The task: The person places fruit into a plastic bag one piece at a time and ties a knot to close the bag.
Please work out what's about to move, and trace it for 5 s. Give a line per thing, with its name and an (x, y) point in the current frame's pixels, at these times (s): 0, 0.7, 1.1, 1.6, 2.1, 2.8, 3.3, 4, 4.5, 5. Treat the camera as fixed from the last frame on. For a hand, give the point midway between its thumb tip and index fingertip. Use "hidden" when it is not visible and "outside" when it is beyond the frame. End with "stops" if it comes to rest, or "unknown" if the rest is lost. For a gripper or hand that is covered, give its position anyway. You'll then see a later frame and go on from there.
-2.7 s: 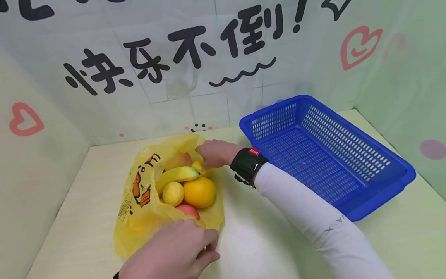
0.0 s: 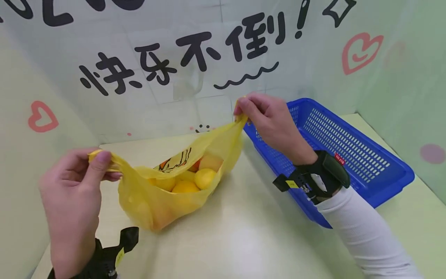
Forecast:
yellow plastic bag of fruit: (180, 184) (220, 177) (222, 180) (228, 178) (223, 188) (229, 182) (227, 187) (231, 186) (229, 191) (231, 194)
left hand: (113, 154) (118, 133) (130, 142) (197, 179) (206, 177) (190, 152) (180, 153) (180, 154) (211, 151) (231, 143)
right hand: (235, 109) (270, 89) (272, 107) (267, 131) (232, 147) (253, 133) (254, 132) (255, 129) (236, 136) (222, 148)

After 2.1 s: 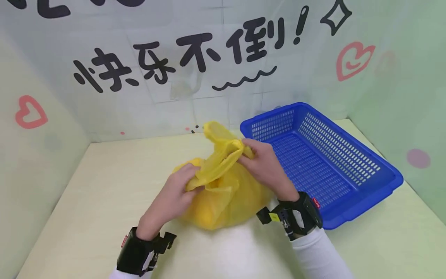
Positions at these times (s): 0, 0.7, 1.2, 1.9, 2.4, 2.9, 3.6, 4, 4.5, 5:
yellow plastic bag of fruit: (222, 190) (228, 184) (226, 188) (229, 188) (227, 193) (229, 196) (231, 192) stops
left hand: (204, 178) (189, 153) (179, 154) (178, 155) (210, 153) (231, 145) (227, 149) (220, 145) (212, 140) (227, 150)
right hand: (231, 149) (253, 136) (254, 134) (254, 131) (235, 138) (221, 149) (223, 141) (223, 134) stops

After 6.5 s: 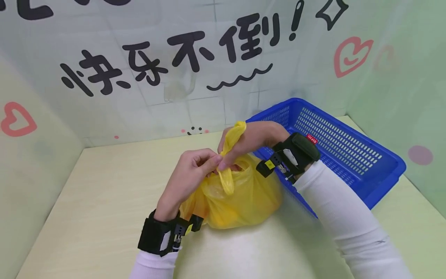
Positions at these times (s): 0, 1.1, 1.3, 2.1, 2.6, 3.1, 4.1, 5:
left hand: (219, 161) (205, 151) (206, 152) (209, 155) (217, 149) (206, 138) (196, 141) (180, 149)
right hand: (221, 166) (221, 158) (220, 156) (214, 147) (215, 149) (216, 155) (245, 136) (264, 147)

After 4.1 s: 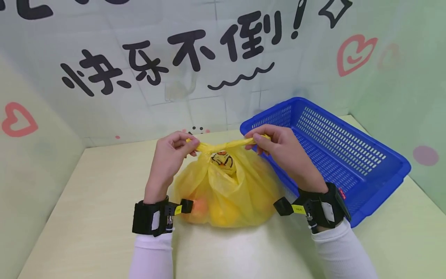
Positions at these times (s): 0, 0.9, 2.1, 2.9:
left hand: (197, 141) (181, 149) (173, 152) (168, 151)
right hand: (246, 136) (266, 147) (255, 147) (254, 164)

